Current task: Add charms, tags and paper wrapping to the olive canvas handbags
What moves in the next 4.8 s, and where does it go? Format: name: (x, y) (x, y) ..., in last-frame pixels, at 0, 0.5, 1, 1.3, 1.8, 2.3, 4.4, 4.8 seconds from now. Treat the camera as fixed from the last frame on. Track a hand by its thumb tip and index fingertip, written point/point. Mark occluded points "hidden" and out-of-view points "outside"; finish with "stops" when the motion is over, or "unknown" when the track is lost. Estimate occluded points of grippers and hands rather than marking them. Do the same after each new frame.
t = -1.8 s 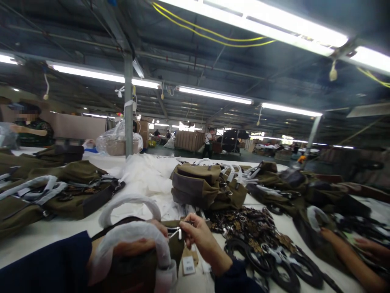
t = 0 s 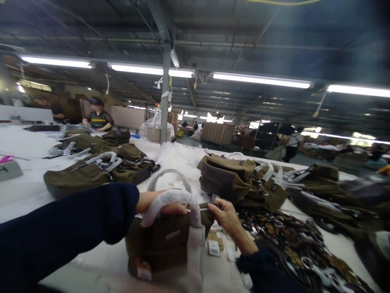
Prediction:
olive canvas handbag with paper-wrapped handles: (168, 238) (163, 235) (157, 234) (154, 233) (151, 230) (151, 226) (160, 243) (162, 242)
left hand: (184, 211)/(182, 210) (147, 210)/(151, 212) (143, 206)/(146, 209) (136, 203)/(136, 207) (130, 201)/(132, 200) (110, 201)/(97, 207) (141, 217)/(139, 208) (136, 222)/(137, 216)
right hand: (209, 204)/(218, 212) (207, 205)/(215, 212) (200, 206)/(208, 212) (196, 206)/(205, 214) unknown

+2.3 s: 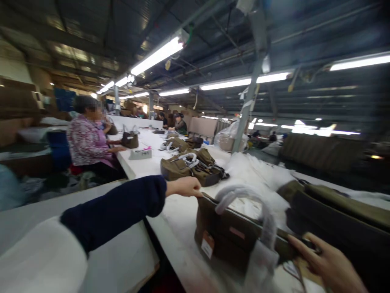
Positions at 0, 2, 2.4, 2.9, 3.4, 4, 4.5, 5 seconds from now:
olive canvas handbag with paper-wrapped handles: (236, 238) (244, 263) (246, 264) (250, 265) (236, 254) (226, 232) (228, 233) (235, 233)
left hand: (204, 195)/(196, 196) (224, 223)/(219, 212) (221, 225)/(219, 219) (270, 233)/(265, 217) (260, 208)/(264, 206) (233, 186)/(239, 184) (238, 195)/(241, 189) (240, 195)/(241, 203)

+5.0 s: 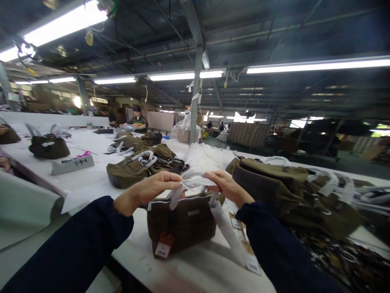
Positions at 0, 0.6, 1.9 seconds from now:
left hand: (183, 184)/(187, 191) (188, 177)/(186, 179) (199, 177)/(197, 177)
right hand: (206, 173)/(209, 184) (203, 174)/(203, 178) (203, 178)/(204, 177)

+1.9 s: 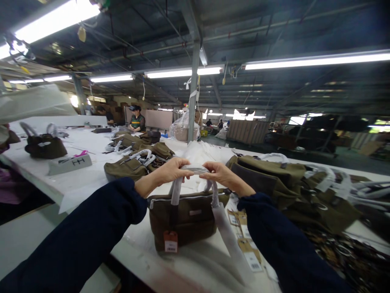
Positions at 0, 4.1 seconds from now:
olive canvas handbag with paper-wrapped handles: (184, 220) (164, 204)
left hand: (196, 175)/(194, 175) (194, 246)/(191, 249)

